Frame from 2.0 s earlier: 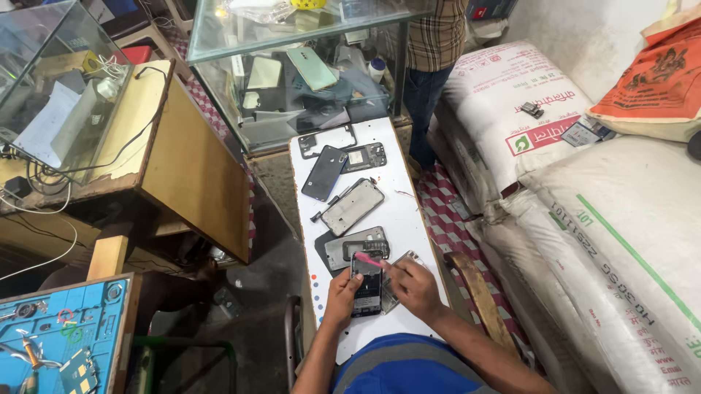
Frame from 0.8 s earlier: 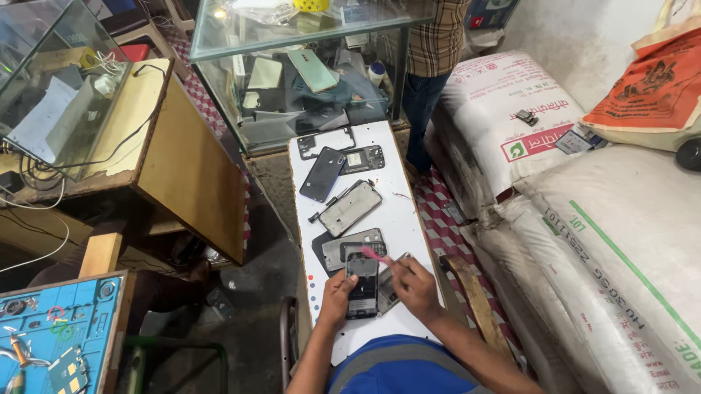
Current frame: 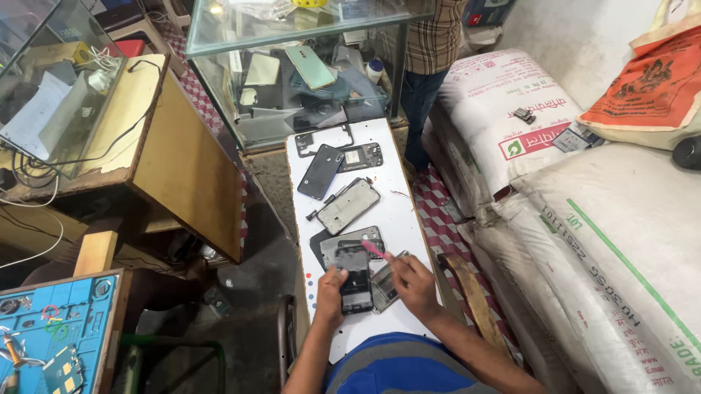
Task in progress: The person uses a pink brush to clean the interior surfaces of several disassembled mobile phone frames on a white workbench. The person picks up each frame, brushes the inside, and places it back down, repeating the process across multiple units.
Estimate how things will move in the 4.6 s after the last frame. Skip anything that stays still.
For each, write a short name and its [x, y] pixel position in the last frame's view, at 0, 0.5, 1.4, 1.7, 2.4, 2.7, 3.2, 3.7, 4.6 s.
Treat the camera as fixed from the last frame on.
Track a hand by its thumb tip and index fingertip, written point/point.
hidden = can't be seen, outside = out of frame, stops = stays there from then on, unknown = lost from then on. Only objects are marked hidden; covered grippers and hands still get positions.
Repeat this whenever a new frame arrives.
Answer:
pink brush: [380, 254] [376, 261] [380, 253] [371, 262] [370, 265] [375, 263] [372, 267] [377, 258] [386, 251]
right hand: [393, 270]/[385, 253] [390, 273]/[383, 256] [392, 270]/[384, 253] [388, 276]/[382, 263] [387, 277]/[377, 261] [392, 275]/[382, 259] [388, 277]/[380, 266] [392, 273]/[382, 257] [393, 268]/[387, 253]

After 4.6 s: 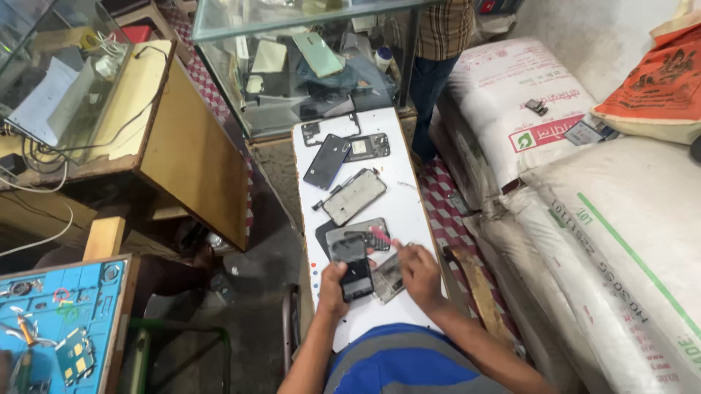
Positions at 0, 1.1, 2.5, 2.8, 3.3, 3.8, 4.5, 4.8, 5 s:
pink brush: [390, 242] [376, 258] [378, 253] [372, 258] [377, 256] [382, 248] [387, 244] [387, 242] [374, 253]
right hand: [397, 259]/[391, 244] [393, 266]/[385, 258] [393, 267]/[387, 256] [393, 269]/[382, 254] [395, 265]/[387, 251] [394, 264]/[386, 247] [399, 259]/[391, 246] [399, 261]/[391, 246] [390, 265]/[380, 251]

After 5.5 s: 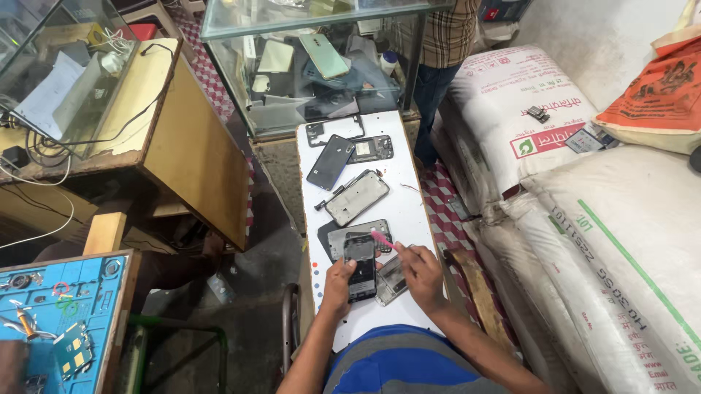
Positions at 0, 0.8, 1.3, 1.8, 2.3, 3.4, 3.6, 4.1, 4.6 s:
pink brush: [389, 244] [375, 257] [381, 252] [381, 254] [386, 250] [391, 246] [384, 250] [377, 261] [384, 250]
right hand: [401, 259]/[395, 244] [392, 266]/[384, 252] [394, 266]/[383, 252] [395, 265]/[385, 251] [396, 262]/[386, 248] [399, 258]/[390, 250] [396, 263]/[385, 253] [396, 268]/[387, 261] [400, 265]/[387, 251]

